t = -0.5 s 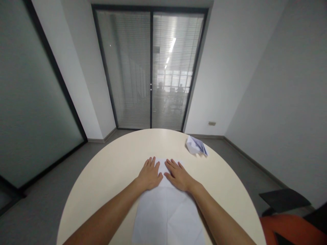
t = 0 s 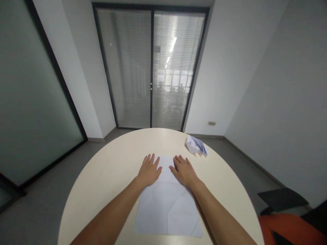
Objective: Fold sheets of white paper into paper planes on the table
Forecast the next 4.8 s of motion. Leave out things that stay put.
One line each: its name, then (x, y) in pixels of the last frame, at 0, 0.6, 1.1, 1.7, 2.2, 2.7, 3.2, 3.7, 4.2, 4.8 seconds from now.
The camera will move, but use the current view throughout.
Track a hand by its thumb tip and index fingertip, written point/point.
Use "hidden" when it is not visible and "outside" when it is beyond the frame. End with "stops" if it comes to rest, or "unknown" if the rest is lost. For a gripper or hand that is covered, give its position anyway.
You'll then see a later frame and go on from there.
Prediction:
white paper sheet: (167, 191) (166, 176) (162, 174) (163, 169) (165, 167) (165, 167) (164, 161) (165, 158) (165, 161) (164, 169)
left hand: (161, 167)/(159, 158) (163, 172)/(161, 161) (153, 163)/(153, 157) (160, 171)/(161, 163) (164, 195)/(166, 168) (164, 184)/(164, 168) (153, 174)/(156, 167) (151, 161)/(150, 163) (149, 160)/(148, 151) (147, 159)/(146, 163)
right hand: (170, 166)/(173, 158) (166, 169)/(165, 161) (166, 173)/(170, 160) (166, 176)/(164, 164) (167, 174)/(166, 162) (168, 173)/(166, 165) (175, 173)/(172, 169) (180, 163)/(179, 163) (180, 161)/(181, 161) (179, 167)/(179, 155)

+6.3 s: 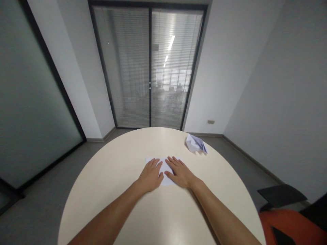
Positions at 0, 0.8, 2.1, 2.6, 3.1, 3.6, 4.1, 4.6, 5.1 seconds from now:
white paper sheet: (165, 170) (165, 171) (164, 167) (167, 172) (173, 186) (172, 178) (175, 175) (177, 174) (174, 176)
left hand: (162, 173)/(162, 163) (164, 174)/(163, 161) (161, 168)/(160, 160) (163, 177)/(166, 166) (168, 183)/(172, 171) (162, 173)/(160, 162) (165, 185)/(166, 167) (165, 188)/(169, 176) (163, 177)/(165, 167)
right hand: (166, 172)/(166, 160) (169, 167)/(168, 158) (170, 166)/(166, 162) (168, 168)/(166, 165) (169, 166)/(164, 161) (168, 169)/(169, 158) (172, 166)/(174, 156) (174, 165)/(176, 156) (172, 167)/(173, 157)

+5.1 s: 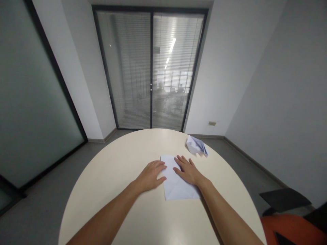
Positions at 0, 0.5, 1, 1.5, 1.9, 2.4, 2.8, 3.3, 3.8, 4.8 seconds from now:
white paper sheet: (176, 178) (174, 185) (173, 182) (162, 166) (163, 166) (162, 164) (162, 164) stops
left hand: (165, 178)/(167, 168) (156, 167)/(157, 161) (168, 189)/(170, 170) (160, 171)/(161, 163) (163, 175)/(164, 165) (163, 177)/(164, 169) (163, 175)/(162, 171) (162, 171)/(161, 172) (160, 168)/(161, 169) (160, 169)/(163, 167)
right hand: (174, 169)/(175, 158) (171, 176)/(168, 162) (171, 171)/(170, 161) (173, 170)/(168, 164) (172, 171)/(168, 166) (170, 180)/(168, 167) (170, 183)/(169, 168) (170, 177)/(168, 169) (172, 165)/(174, 170) (175, 165)/(172, 162)

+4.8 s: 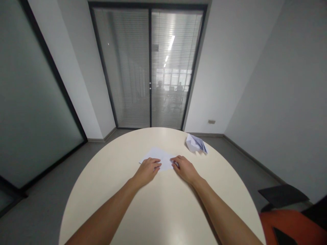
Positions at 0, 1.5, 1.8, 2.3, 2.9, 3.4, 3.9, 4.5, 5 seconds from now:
white paper sheet: (159, 160) (159, 166) (160, 167) (160, 163) (163, 158) stops
left hand: (159, 167)/(163, 165) (162, 171)/(166, 165) (165, 180)/(165, 166) (160, 169)/(163, 164) (159, 167)/(160, 167) (157, 163)/(156, 166) (158, 164)/(159, 167) (155, 163)/(156, 164) (154, 165)/(160, 165)
right hand: (174, 163)/(171, 160) (169, 169)/(165, 164) (171, 167)/(166, 165) (170, 173)/(166, 169) (171, 169)/(170, 168) (173, 166)/(173, 169) (172, 166)/(172, 170) (173, 167)/(170, 164) (172, 172)/(167, 168)

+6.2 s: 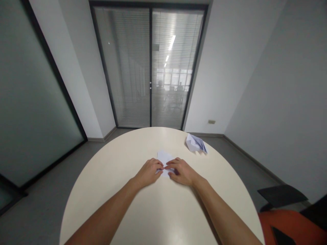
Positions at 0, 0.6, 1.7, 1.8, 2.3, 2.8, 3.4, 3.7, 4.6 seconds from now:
white paper sheet: (165, 165) (164, 174) (170, 178) (170, 178) (166, 168) (165, 167) (164, 168) (163, 168) (164, 171)
left hand: (162, 171)/(165, 171) (163, 174)/(165, 166) (166, 188)/(171, 177) (166, 188)/(171, 176) (163, 177)/(165, 167) (161, 176)/(164, 167) (155, 163)/(156, 163) (154, 164)/(157, 162) (164, 172)/(163, 167)
right hand: (171, 174)/(164, 169) (170, 178)/(165, 173) (173, 171)/(165, 165) (172, 169)/(165, 164) (175, 167)/(170, 166) (170, 175)/(169, 169) (173, 164)/(172, 168) (176, 165)/(170, 161) (173, 171)/(168, 172)

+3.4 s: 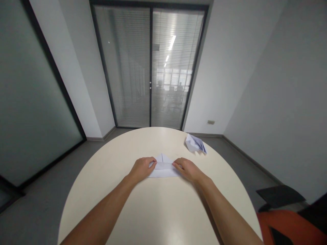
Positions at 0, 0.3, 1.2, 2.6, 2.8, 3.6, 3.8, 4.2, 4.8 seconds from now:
white paper sheet: (164, 167) (164, 167) (165, 171) (166, 166) (166, 166) (164, 162) (164, 162) (165, 160) (166, 158)
left hand: (155, 163)/(156, 163) (154, 164)/(157, 161) (164, 172)/(163, 167) (166, 179)/(165, 172) (166, 178)/(165, 172) (160, 172)/(162, 170) (158, 170)/(159, 170) (155, 163)/(157, 164) (152, 156)/(153, 154)
right hand: (174, 164)/(173, 168) (176, 165)/(171, 161) (173, 171)/(168, 172) (172, 177)/(168, 170) (173, 178)/(167, 170) (173, 167)/(170, 167) (173, 167)/(170, 167) (174, 166)/(173, 165) (179, 157)/(179, 152)

